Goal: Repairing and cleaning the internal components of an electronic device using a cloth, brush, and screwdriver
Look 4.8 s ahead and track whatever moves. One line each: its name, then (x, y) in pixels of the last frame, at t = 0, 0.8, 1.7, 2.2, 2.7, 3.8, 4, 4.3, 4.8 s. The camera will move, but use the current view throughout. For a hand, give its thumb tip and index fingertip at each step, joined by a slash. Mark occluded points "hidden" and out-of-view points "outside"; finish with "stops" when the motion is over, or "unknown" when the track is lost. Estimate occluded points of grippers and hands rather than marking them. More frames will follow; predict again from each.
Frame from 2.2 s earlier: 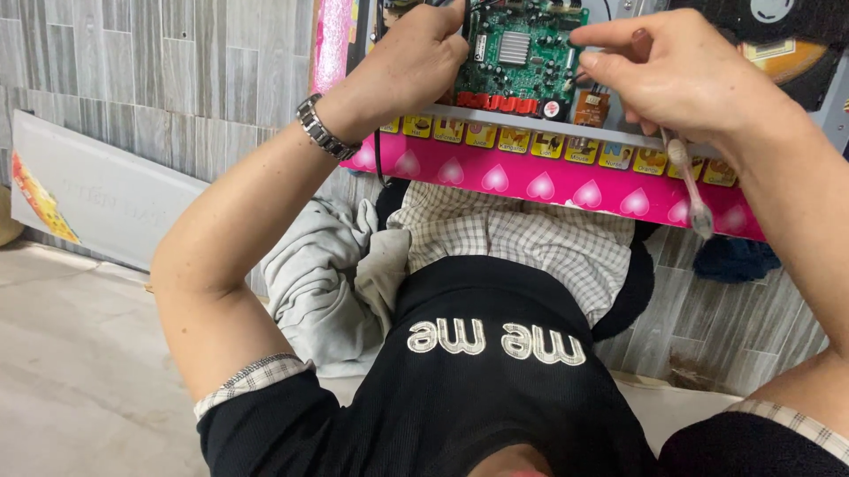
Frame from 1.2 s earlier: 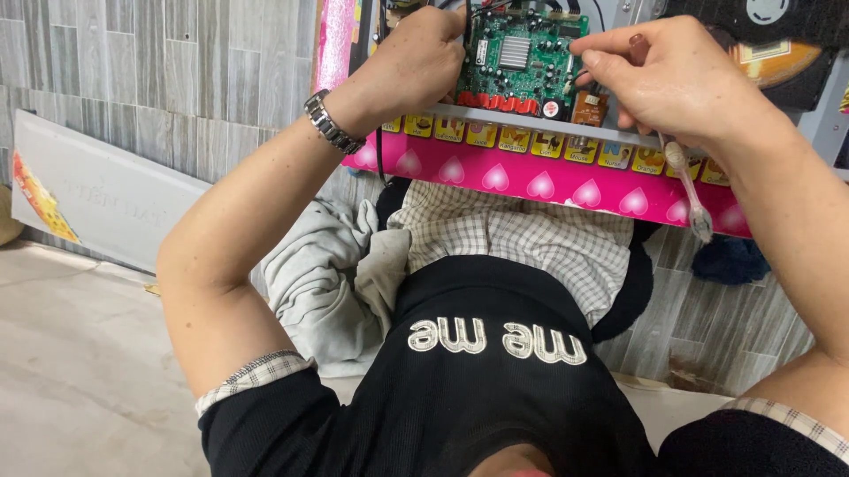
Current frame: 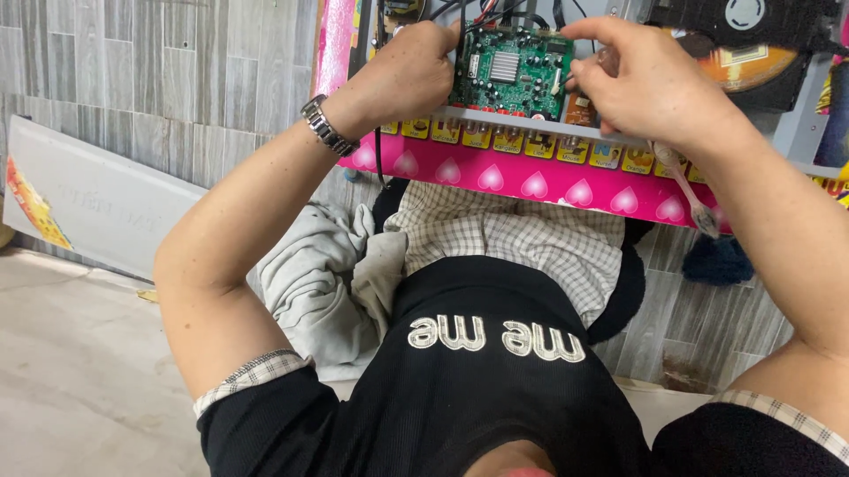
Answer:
green circuit board: (512, 74) (509, 76) (509, 77) (508, 79) (506, 78) (493, 78) stops
pink and white toothbrush: (666, 156) (663, 160) hidden hidden (734, 395) outside outside outside outside
left hand: (437, 66)/(469, 49) (436, 62)/(465, 37) (437, 67)/(461, 44) (436, 64)/(470, 34) (432, 67)/(470, 34) (422, 66)/(430, 28) (435, 51)/(438, 13) (459, 30)/outside (471, 38)/outside
right hand: (588, 75)/(568, 39) (594, 70)/(573, 33) (689, 124)/(648, 102) unknown

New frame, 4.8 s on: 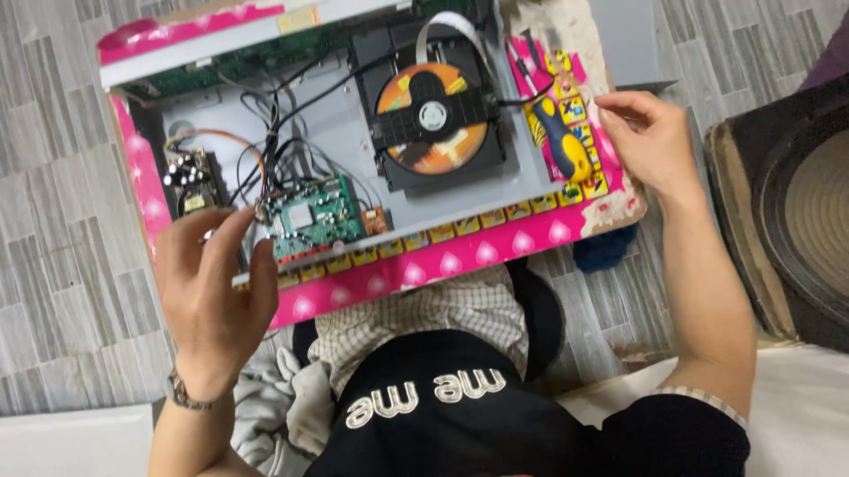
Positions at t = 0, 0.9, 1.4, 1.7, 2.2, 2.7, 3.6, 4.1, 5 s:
blue and yellow screwdriver: (549, 117) (549, 117) (549, 117) (549, 117) (589, 135) (660, 306) (395, 319) (424, 334) (427, 335)
left hand: (259, 242)/(250, 213) (231, 248)/(213, 221) (244, 254)/(231, 229) (282, 261)/(271, 248) (411, 368)/(418, 355) (440, 386)/(458, 349) (386, 327)/(421, 303) (419, 346)/(443, 345) (422, 346)/(441, 350)
right hand: (605, 118)/(600, 104) outside unknown

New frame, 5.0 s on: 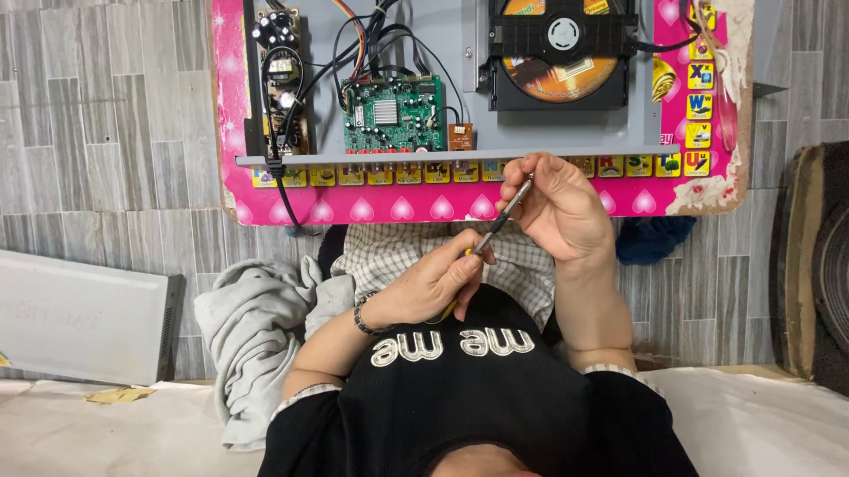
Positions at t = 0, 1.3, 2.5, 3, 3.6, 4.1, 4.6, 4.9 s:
green circuit board: (395, 115) (395, 115) (395, 115) (395, 115) (395, 115) (404, 98) stops
blue and yellow screwdriver: (480, 245) (397, 253) (370, 260) stops
left hand: (473, 253)/(487, 266) (400, 260)/(414, 268) (365, 233)/(392, 248) (363, 231)/(390, 248) (353, 224)/(389, 246) (363, 245)/(376, 242) (375, 258)/(371, 241) (375, 257)/(388, 252)
right hand: (543, 161)/(527, 166) (442, 175)/(439, 179) (397, 175)/(385, 162) (398, 177)/(385, 163) (435, 61)/(426, 37) (420, 65)/(399, 54) stops

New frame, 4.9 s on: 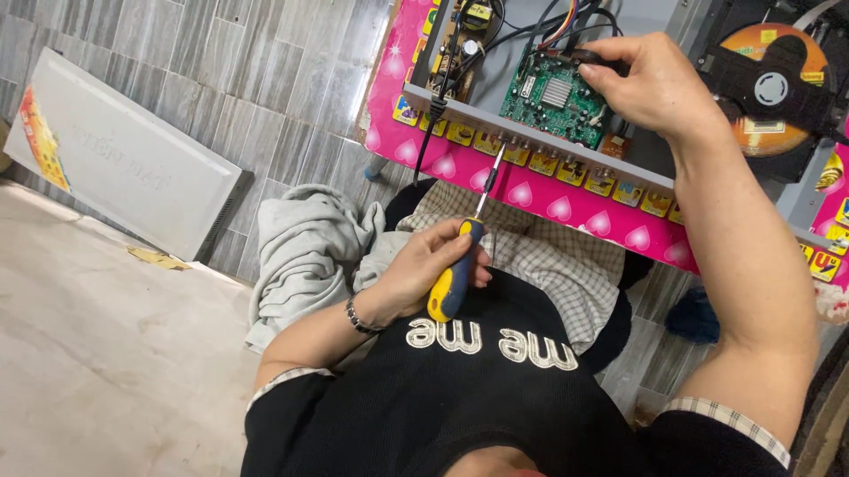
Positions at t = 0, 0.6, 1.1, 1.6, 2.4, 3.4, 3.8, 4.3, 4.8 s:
left hand: (467, 239)/(478, 239) (463, 257)/(483, 262) (449, 236)/(473, 247) (443, 225)/(475, 237) (453, 224)/(480, 230) (466, 240)/(477, 217) (469, 224)/(494, 214) (460, 221)/(488, 205) (474, 236)/(483, 232)

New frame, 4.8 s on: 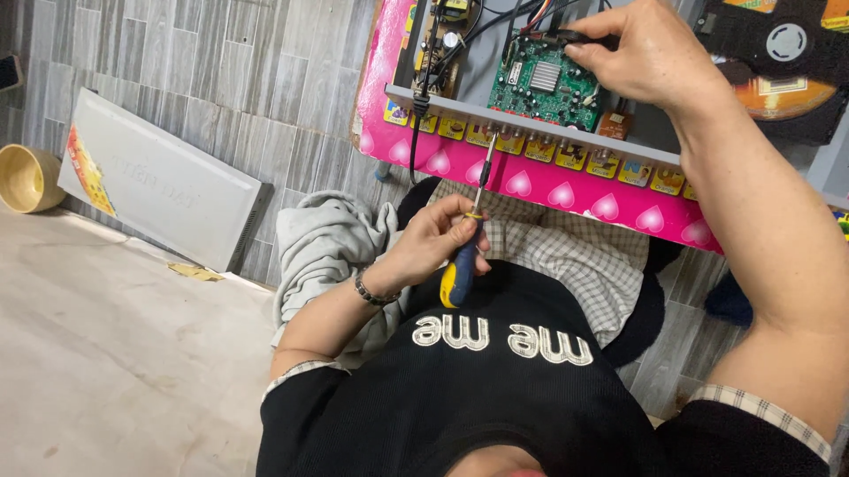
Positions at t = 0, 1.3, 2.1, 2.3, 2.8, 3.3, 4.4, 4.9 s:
blue and yellow screwdriver: (470, 228) (455, 226) (458, 223) (467, 225) (462, 224) (450, 220) (458, 224) (459, 218)
left hand: (472, 224)/(481, 220) (445, 208)/(483, 189) (448, 210)/(467, 223) (459, 222)/(487, 213) (454, 223)/(484, 227) (439, 217)/(479, 220) (452, 205)/(480, 232) (463, 221)/(481, 203)

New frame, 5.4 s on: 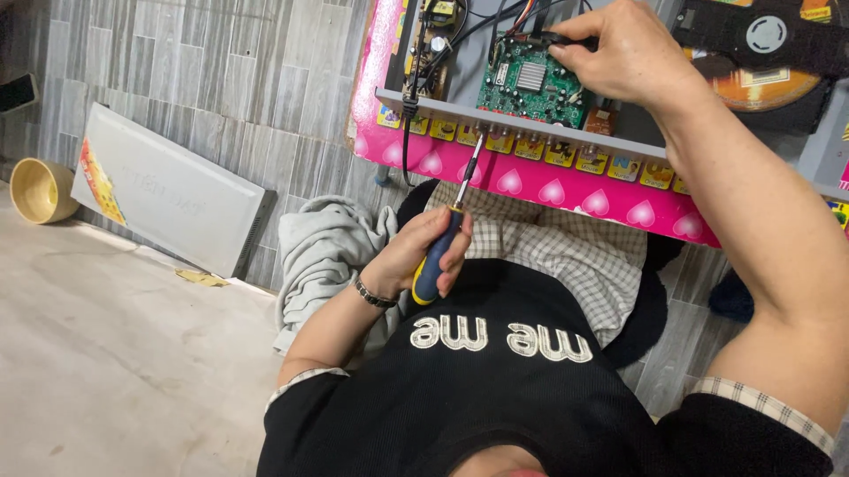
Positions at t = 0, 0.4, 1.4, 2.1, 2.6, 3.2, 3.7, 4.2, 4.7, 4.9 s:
blue and yellow screwdriver: (450, 223) (448, 219) (454, 214) (453, 218) (444, 215) (435, 214) (442, 218) stops
left hand: (445, 212)/(467, 230) (451, 201)/(461, 219) (439, 195)/(473, 211) (444, 206)/(471, 222) (434, 193)/(468, 210) (424, 202)/(457, 212) (448, 207)/(465, 221) (442, 194)/(455, 222) (454, 197)/(475, 212) (439, 195)/(469, 210)
right hand: (565, 52)/(555, 38) (559, 52)/(554, 30) (559, 43)/(551, 23) (563, 36)/(548, 17) (560, 37)/(549, 16) (553, 42)/(545, 34) (547, 46)/(547, 23) (544, 49)/(542, 28) (546, 46)/(550, 23) (545, 46)/(552, 22)

